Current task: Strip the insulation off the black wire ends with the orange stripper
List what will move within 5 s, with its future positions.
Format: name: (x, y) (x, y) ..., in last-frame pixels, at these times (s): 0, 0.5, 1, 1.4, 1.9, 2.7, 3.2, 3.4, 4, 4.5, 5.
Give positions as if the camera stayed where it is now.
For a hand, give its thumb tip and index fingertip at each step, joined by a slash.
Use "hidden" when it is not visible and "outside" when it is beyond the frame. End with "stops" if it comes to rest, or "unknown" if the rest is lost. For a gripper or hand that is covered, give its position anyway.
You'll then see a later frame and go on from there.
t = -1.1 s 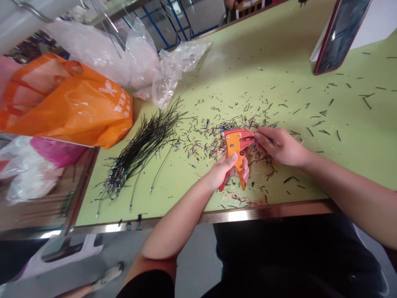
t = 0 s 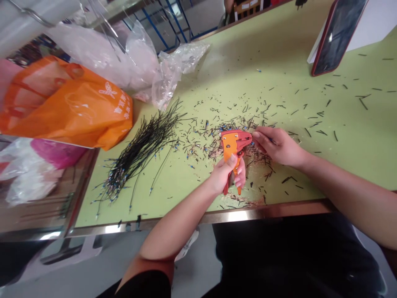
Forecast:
orange wire stripper: (231, 151) (229, 149) (225, 148) (229, 152) (235, 156) (235, 155) (229, 148) (225, 147) (234, 151) stops
thin black wire: (252, 136) (254, 134) (257, 131) (254, 137) (248, 155) (246, 155) (246, 148) (251, 136) stops
left hand: (234, 153)/(238, 173) (225, 149)/(236, 172) (218, 146)/(235, 168) (220, 151)/(241, 174) (225, 154)/(251, 178) (230, 154)/(240, 178) (226, 145)/(239, 168) (220, 144)/(241, 163) (230, 150)/(246, 169) (227, 146)/(247, 163) (227, 148)/(246, 166)
right hand: (251, 133)/(263, 147) (254, 132)/(263, 148) (258, 129)/(265, 146) (258, 135)/(261, 150) (245, 153)/(252, 164) (243, 156)/(250, 166) (243, 147)/(255, 157) (251, 137)/(261, 148) (253, 139)/(261, 149) (252, 139)/(251, 139) (254, 138)/(253, 141)

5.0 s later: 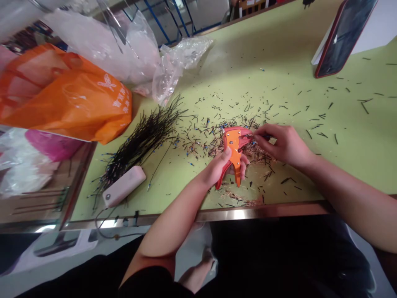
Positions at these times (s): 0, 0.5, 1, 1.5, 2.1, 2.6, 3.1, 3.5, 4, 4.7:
orange wire stripper: (233, 150) (232, 150) (233, 150) (233, 152) (233, 150) (208, 139) (230, 150) stops
thin black wire: (252, 136) (251, 136) (253, 135) (253, 135) (255, 134) (269, 120) (248, 144) (246, 149) stops
left hand: (228, 146)/(246, 165) (230, 148)/(241, 168) (233, 149)/(241, 168) (234, 147)/(241, 170) (235, 148)/(240, 168) (204, 128)/(223, 151) (225, 145)/(247, 169) (228, 144)/(248, 172) (228, 148)/(242, 176) (229, 146)/(237, 173)
right hand: (255, 138)/(253, 141) (255, 139)/(254, 142) (256, 139)/(254, 141) (257, 137)/(255, 141) (257, 136)/(256, 139) (270, 120)/(270, 124) (247, 145)/(248, 150) (245, 149)/(243, 153) stops

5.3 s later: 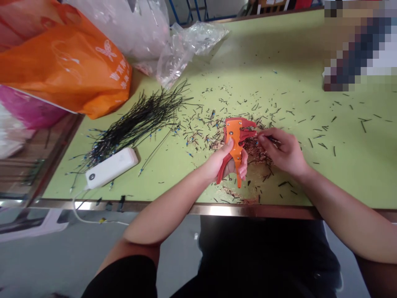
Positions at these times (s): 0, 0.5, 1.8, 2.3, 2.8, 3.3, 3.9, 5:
orange wire stripper: (234, 142) (239, 147) (239, 146) (238, 147) stops
left hand: (234, 135)/(243, 163) (240, 145)/(251, 163) (242, 145)/(251, 162) (243, 146)/(248, 163) (248, 151)/(246, 167) (249, 151)/(246, 167) (240, 147)/(243, 170) (247, 150)/(241, 169)
right hand: (259, 138)/(255, 140) (264, 135)/(260, 134) (264, 139)/(261, 136) stops

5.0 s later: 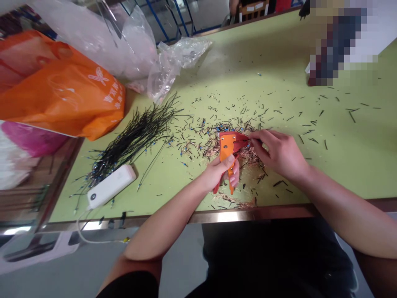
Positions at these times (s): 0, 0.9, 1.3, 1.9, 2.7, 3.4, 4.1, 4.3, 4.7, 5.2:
orange wire stripper: (227, 154) (210, 144) (224, 153) (224, 153) (225, 153) (224, 148) (229, 153) stops
thin black wire: (249, 137) (253, 131) (240, 148) (239, 148) (240, 151) (249, 138) stops
left hand: (235, 155)/(234, 173) (207, 136)/(219, 162) (219, 150)/(235, 173) (225, 146)/(235, 174) (222, 149)/(229, 176) (221, 142)/(235, 167) (224, 146)/(239, 171) (226, 149)/(240, 172) (234, 155)/(236, 175) (235, 155)/(233, 175)
right hand: (255, 141)/(249, 141) (261, 129)/(256, 130) (240, 149)/(238, 152) (241, 151)/(235, 152) (240, 153)/(234, 156) (251, 137)/(253, 136) (255, 137)/(253, 136) (254, 139)/(253, 136) (254, 141)/(254, 140) (252, 138)/(254, 136)

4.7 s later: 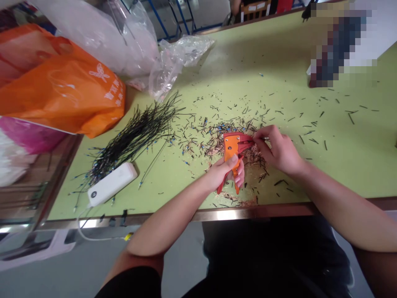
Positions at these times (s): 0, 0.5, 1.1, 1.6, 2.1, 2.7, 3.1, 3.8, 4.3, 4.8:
orange wire stripper: (232, 155) (231, 155) (200, 139) (225, 145) (218, 140) (209, 135) (221, 140) (229, 148) stops
thin black wire: (252, 138) (252, 137) (285, 113) (245, 139) (248, 137) (248, 138) (244, 140) (240, 146) stops
left hand: (237, 154)/(237, 174) (238, 154)/(235, 174) (198, 131)/(211, 155) (226, 148)/(238, 148) unknown
right hand: (256, 141)/(256, 140) (254, 138)/(256, 136) (289, 106)/(293, 108) (250, 140)/(247, 139) (252, 141)/(250, 138) (253, 142)/(249, 139) (252, 144)/(244, 141) (246, 147)/(240, 148) (243, 150)/(238, 149) (242, 151)/(237, 151)

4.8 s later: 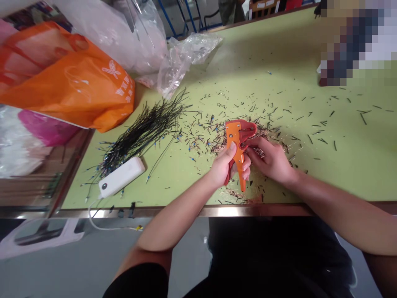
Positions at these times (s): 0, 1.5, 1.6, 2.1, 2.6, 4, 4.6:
orange wire stripper: (234, 145) (234, 141) (234, 142) (238, 144) (240, 147) (212, 133) (235, 143)
thin black wire: (246, 144) (256, 132) (257, 132) (258, 132) (259, 134) (274, 121) (248, 142)
left hand: (237, 141)/(245, 153) (236, 139)/(238, 145) (238, 141)/(238, 146) (242, 146)/(242, 148) (245, 148)/(244, 151) (211, 127)/(222, 136) (235, 142)/(248, 153)
right hand: (249, 149)/(244, 148) (263, 134)/(260, 132) (265, 133)/(261, 132) (265, 134)/(261, 133) (265, 137)/(262, 136) (280, 119)/(282, 117) (250, 141)/(248, 144)

